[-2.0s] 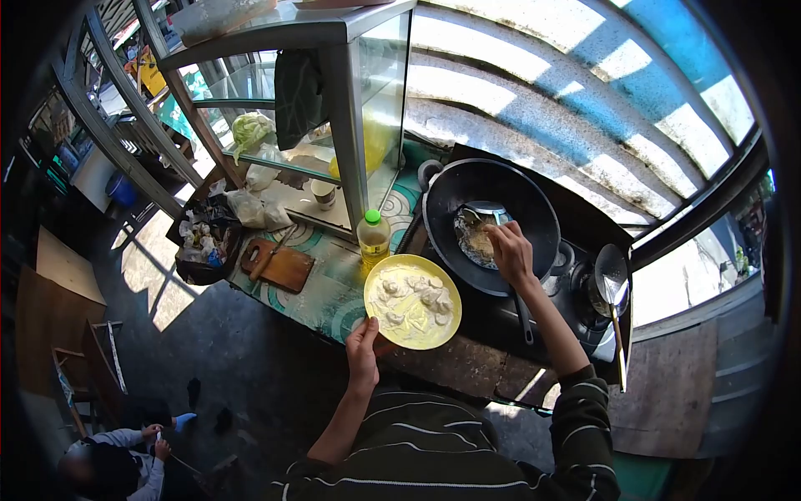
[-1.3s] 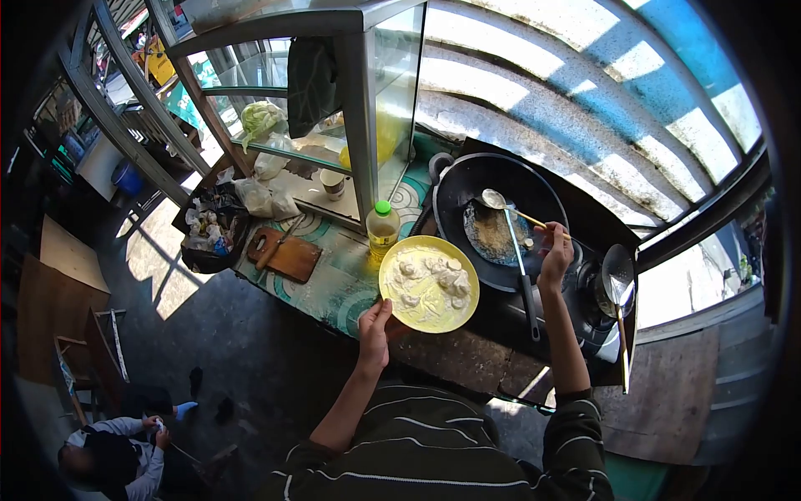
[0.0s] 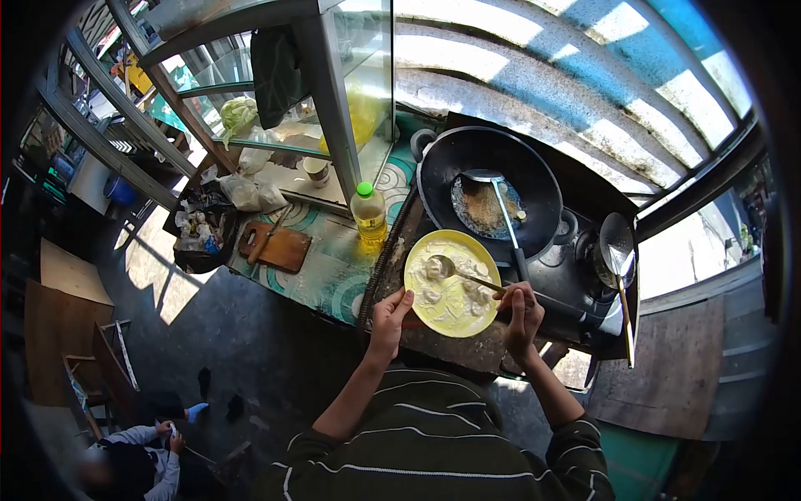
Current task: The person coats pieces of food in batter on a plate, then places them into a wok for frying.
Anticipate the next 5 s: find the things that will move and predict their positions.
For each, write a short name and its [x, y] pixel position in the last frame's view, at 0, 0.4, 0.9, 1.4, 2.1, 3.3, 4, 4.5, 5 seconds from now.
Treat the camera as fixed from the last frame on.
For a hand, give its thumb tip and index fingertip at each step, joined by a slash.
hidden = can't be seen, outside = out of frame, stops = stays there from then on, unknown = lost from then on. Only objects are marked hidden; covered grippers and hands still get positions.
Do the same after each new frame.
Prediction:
yellow plate: [453, 283] [442, 275] [431, 279] [432, 279] [439, 275] [455, 293] [454, 279] [468, 286] [460, 296]
long metal spoon: [472, 278] [521, 244] [530, 223] [529, 224] [542, 224] [472, 297] [464, 307] [477, 269] [474, 297]
left hand: [411, 292]/[423, 286] [399, 287]/[412, 285] [390, 292]/[403, 288] [391, 291]/[403, 287] [396, 290]/[407, 286] [409, 298]/[423, 295] [414, 287]/[426, 285] [422, 289]/[433, 286] [416, 292]/[430, 295]
right hand: [517, 292]/[506, 296] [578, 264]/[566, 260] [547, 241]/[543, 237] [548, 240]/[545, 235] [590, 245]/[575, 241] [528, 310]/[514, 314] [526, 313]/[510, 321] [529, 284]/[519, 288] [532, 295]/[517, 307]

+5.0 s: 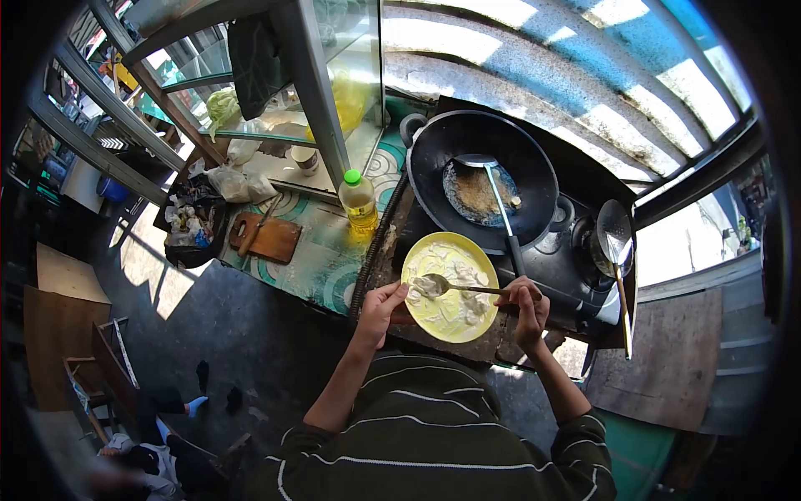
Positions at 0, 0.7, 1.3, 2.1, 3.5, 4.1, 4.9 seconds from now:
yellow plate: [451, 287] [452, 287] [444, 284] [415, 277] [419, 287] stops
long metal spoon: [466, 288] [469, 282] [457, 284] [475, 197] [519, 217] [525, 202] [536, 194]
left hand: [405, 284]/[419, 286] [414, 291]/[423, 284] [412, 291]/[416, 282] [371, 287]/[384, 285] [375, 294]/[389, 291] stops
right hand: [526, 287]/[510, 299] [526, 278]/[508, 288] [508, 284]/[498, 288] [494, 217]/[490, 211] [558, 216]/[550, 214] [562, 204]/[551, 202] [583, 204]/[572, 201]

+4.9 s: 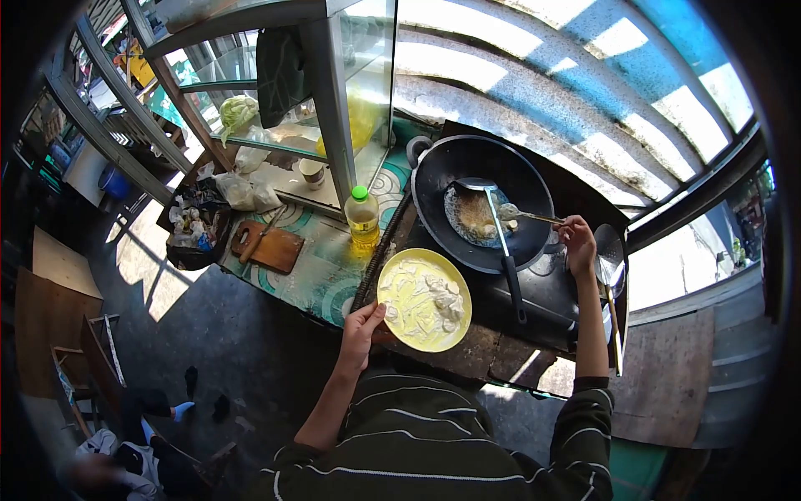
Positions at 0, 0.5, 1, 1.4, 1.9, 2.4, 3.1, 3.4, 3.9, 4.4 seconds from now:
yellow plate: [424, 299] [445, 286] [452, 284] [457, 291] [468, 292] [467, 289] [471, 296] [468, 297] [469, 294] [467, 282]
long metal spoon: [533, 217] [484, 261] [472, 263] [490, 252] [509, 260] [511, 259] [467, 282] [461, 291] [485, 282] [467, 303]
left hand: [382, 305]/[394, 303] [401, 295]/[414, 295] [410, 298]/[419, 289] [402, 302]/[415, 296] [413, 298]/[427, 296] [408, 298]/[422, 292] [411, 304]/[424, 296] [409, 304]/[422, 295] [410, 302]/[424, 292] [409, 295]/[424, 289]
right hand: [577, 226]/[566, 223] [549, 264]/[529, 265] [494, 304]/[493, 297] [515, 305]/[513, 294] [552, 309]/[542, 299] [555, 306]/[546, 296] [513, 331]/[509, 320] [512, 332]/[508, 321] [544, 319]/[532, 316] [522, 340]/[516, 332]

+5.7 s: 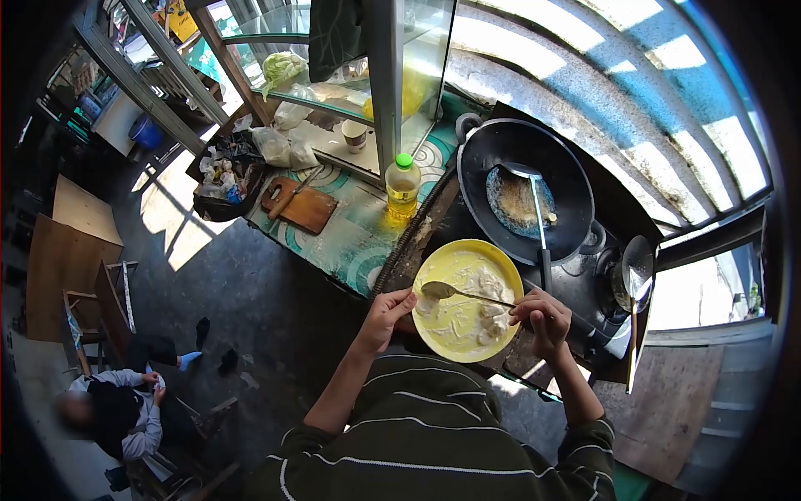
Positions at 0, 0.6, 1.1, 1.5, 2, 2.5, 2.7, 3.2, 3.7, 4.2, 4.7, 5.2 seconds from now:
yellow plate: [467, 301] [461, 301] [463, 302] [470, 295] [468, 273] [466, 274] [469, 274] [504, 222] [537, 145] [527, 134] stops
long metal spoon: [467, 294] [466, 307] [468, 310] [481, 325] [488, 310] [491, 308] [497, 297] [548, 239] [588, 197] [586, 202] [572, 209] [575, 209]
left hand: [415, 294]/[430, 293] [409, 293]/[424, 298] [410, 294]/[426, 299] [417, 289]/[432, 293] [420, 275]/[434, 278] [420, 274]/[433, 280] [418, 273]/[433, 279] [459, 227]/[471, 228] [513, 159]/[518, 156] [510, 149]/[513, 148] [508, 151]/[512, 150] [505, 150]/[507, 147]
right hand: [532, 310]/[520, 310] [535, 310]/[517, 318] [536, 308]/[515, 318] [550, 320]/[528, 328] [555, 296]/[537, 308] [556, 287]/[540, 300] [565, 287]/[547, 297] [604, 286]/[584, 276] [626, 235]/[610, 228] [609, 237]/[598, 231] [586, 242]/[583, 237] [590, 244]/[585, 239]

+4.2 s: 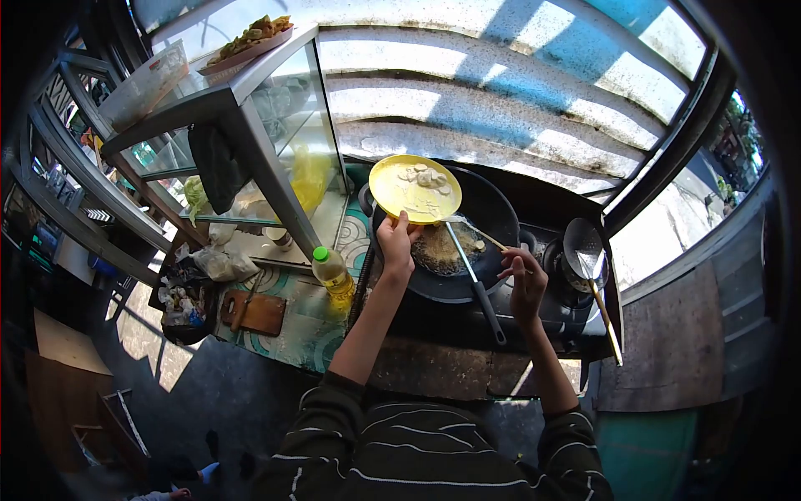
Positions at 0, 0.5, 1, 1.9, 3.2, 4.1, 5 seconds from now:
yellow plate: [416, 189] [414, 193] [411, 193] [399, 288] [414, 320] [403, 322] [381, 324]
long metal spoon: [483, 234] [472, 247] [475, 245] [443, 283] [449, 319] [463, 319] [483, 260]
left hand: [403, 211]/[408, 208] [403, 214]/[407, 210] [398, 215]/[401, 210] [369, 323]/[379, 315] [381, 346]/[390, 334] [359, 340]/[373, 335] [342, 345]/[354, 340]
right hand: [517, 257]/[506, 255] [496, 271]/[492, 268] [501, 271]/[495, 268] [479, 308]/[474, 307] [515, 311]/[498, 319] [529, 304]/[512, 313] [502, 279]/[500, 274]

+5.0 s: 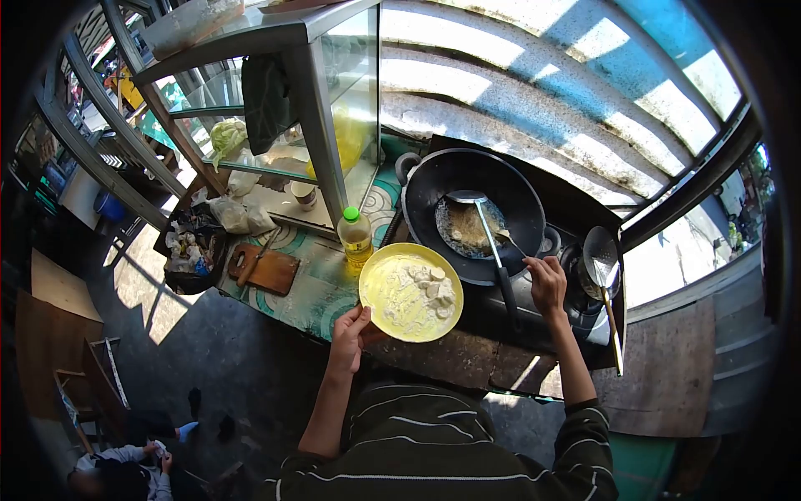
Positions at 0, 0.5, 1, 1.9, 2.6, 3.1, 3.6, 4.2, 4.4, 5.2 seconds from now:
yellow plate: [411, 292] [411, 290] [408, 290] [438, 278] [441, 286] [438, 281] [435, 293] stops
long metal spoon: [514, 245] [516, 246] [519, 247] [486, 265] [492, 294] [474, 298] [468, 295] [468, 294] [462, 302] [469, 339]
left hand: [366, 307]/[379, 305] [366, 306]/[378, 303] [362, 307]/[375, 304] [407, 318]/[415, 315] [405, 317]/[415, 311] [408, 320]/[418, 317] [388, 317]/[401, 315] [384, 309]/[398, 306] [381, 307]/[395, 302] [381, 302]/[395, 299]
right hand: [530, 266]/[529, 262] [537, 267]/[534, 265] [542, 265]/[540, 262] [507, 303]/[506, 298] [513, 326]/[513, 322] [496, 344]/[495, 341] [510, 335]/[506, 326] [507, 340]/[506, 334] [504, 352]/[504, 343] [513, 381]/[510, 365]

